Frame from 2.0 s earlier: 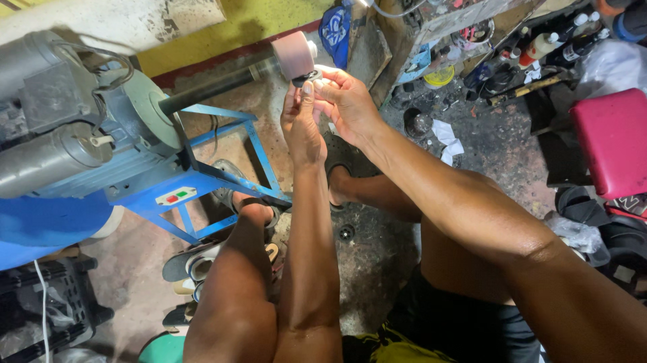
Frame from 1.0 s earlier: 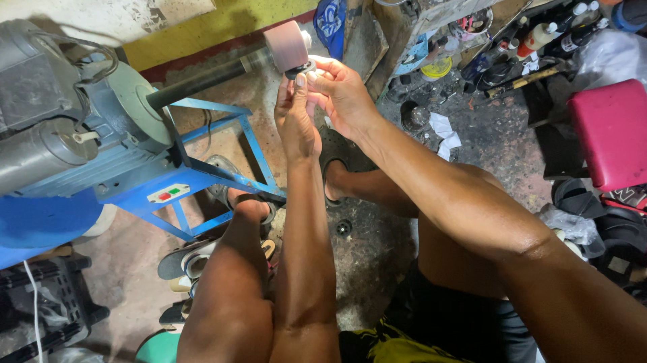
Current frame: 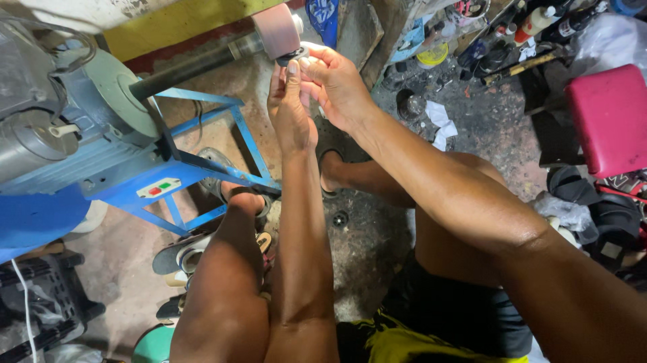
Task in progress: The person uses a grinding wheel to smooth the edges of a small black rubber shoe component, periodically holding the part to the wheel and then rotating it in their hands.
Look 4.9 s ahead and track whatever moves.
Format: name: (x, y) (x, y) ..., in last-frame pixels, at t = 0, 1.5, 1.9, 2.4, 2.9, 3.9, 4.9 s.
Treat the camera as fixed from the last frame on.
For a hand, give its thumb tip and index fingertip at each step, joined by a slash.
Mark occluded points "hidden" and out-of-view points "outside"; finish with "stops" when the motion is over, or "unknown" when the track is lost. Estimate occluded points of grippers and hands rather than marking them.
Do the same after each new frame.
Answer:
small black rubber wheel: (291, 56) (312, 85) (321, 77) (329, 88) (331, 93) (325, 93) (326, 78)
left hand: (293, 69)/(288, 54) (293, 82)/(286, 71) (307, 94)/(303, 75) (323, 95)/(317, 95) (293, 94)/(285, 90) (300, 94)/(299, 99) (288, 90)/(291, 89)
right hand: (304, 61)/(296, 48) (323, 88)/(312, 69) (330, 77)/(318, 67) (330, 79)/(322, 75) (337, 77)/(328, 79) (328, 78)/(319, 81) (339, 70)/(335, 75)

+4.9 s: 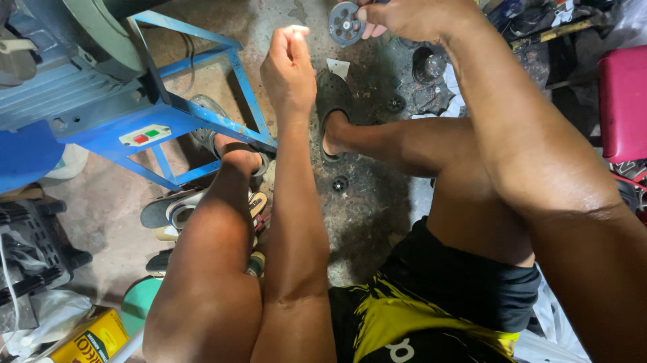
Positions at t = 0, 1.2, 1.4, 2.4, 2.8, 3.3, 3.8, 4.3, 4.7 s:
small black rubber wheel: (346, 23) outside outside outside (313, 34) (306, 122) (302, 170) hidden hidden
small black rubber wheel: hidden hidden hidden hidden hidden hidden (407, 143) (385, 118) (377, 84)
left hand: (302, 32)/(305, 32) (321, 10)/outside (322, 9)/outside outside (302, 35)/(300, 19) (301, 162)/(301, 159) (309, 179)/(307, 172) (305, 151)/(299, 144) (361, 94)/(359, 74)
right hand: (361, 14)/(356, 20) (329, 3)/outside outside outside (337, 30)/(328, 23) (436, 133)/(432, 129) (402, 148)/(409, 136) (380, 124)/(391, 108) (385, 97)/(376, 83)

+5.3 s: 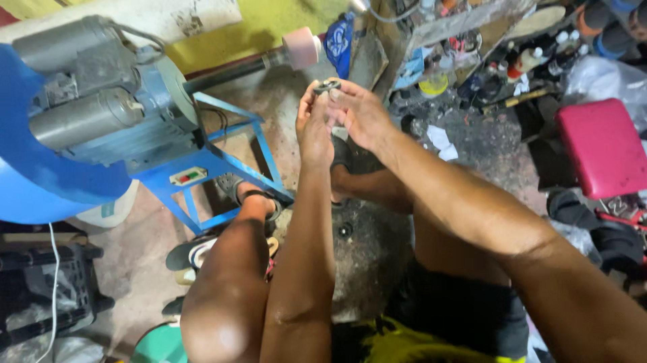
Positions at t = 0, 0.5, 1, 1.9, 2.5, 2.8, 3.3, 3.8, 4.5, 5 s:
small black rubber wheel: (326, 88) (321, 78) (317, 74) (317, 71) (315, 74) (314, 73) (317, 73) (316, 77) (316, 78) (317, 73)
left hand: (320, 96)/(315, 84) (319, 87)/(315, 76) (316, 83)/(312, 75) stops
right hand: (334, 90)/(327, 84) (329, 81)/(322, 76) (325, 78)/(320, 71) (325, 81)/(319, 71) (324, 77)/(319, 71) (323, 75)/(316, 66) (324, 77)/(317, 66) (323, 78)/(315, 66) (325, 80)/(317, 67) (324, 75)/(317, 65)

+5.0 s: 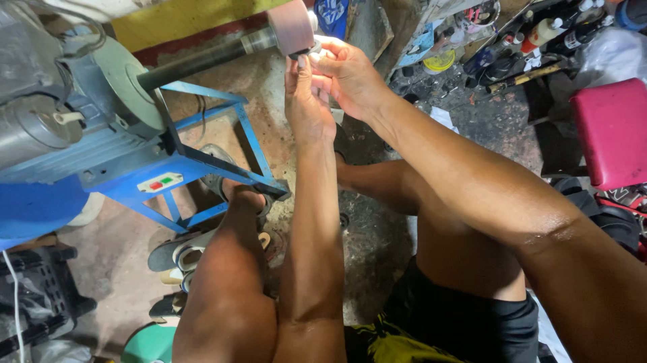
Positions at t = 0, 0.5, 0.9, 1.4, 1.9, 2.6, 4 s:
small black rubber wheel: (304, 51) (312, 59) (329, 69) (329, 70) (316, 59) (310, 53) (321, 82)
left hand: (301, 63)/(299, 50) (295, 73)/(300, 56) (320, 77)/(320, 61) (291, 79)/(287, 75) (326, 72)/(309, 55) (322, 62)/(304, 53) (306, 89)/(287, 66)
right hand: (314, 56)/(304, 42) (325, 62)/(315, 58) (342, 59)/(327, 62) (341, 52)/(321, 68) (333, 41)/(309, 60) (330, 46)/(304, 55) (336, 86)/(315, 70)

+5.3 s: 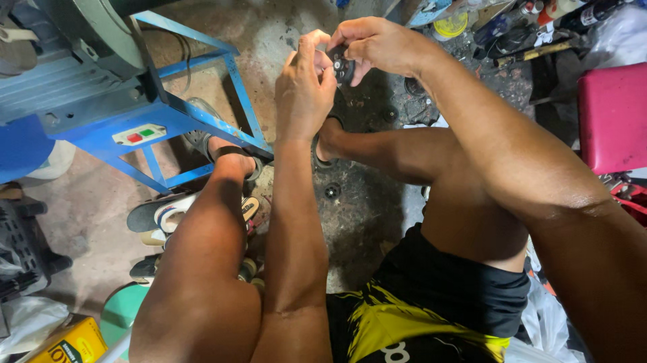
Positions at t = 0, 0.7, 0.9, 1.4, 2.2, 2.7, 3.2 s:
small black rubber wheel: (341, 67) (351, 67) (349, 69) (347, 75) (352, 162) (353, 186) (363, 174)
left hand: (329, 67)/(325, 36) (338, 76)/(336, 70) (341, 76)/(339, 74) (338, 80)/(334, 83) (286, 123)/(289, 120) (298, 148)/(296, 158) (295, 150)/(301, 157)
right hand: (346, 56)/(332, 53) (351, 49)/(344, 56) (347, 53)/(342, 55) (343, 59)/(340, 60) (402, 136)/(403, 121) (352, 186)/(351, 181) (362, 156)/(365, 138)

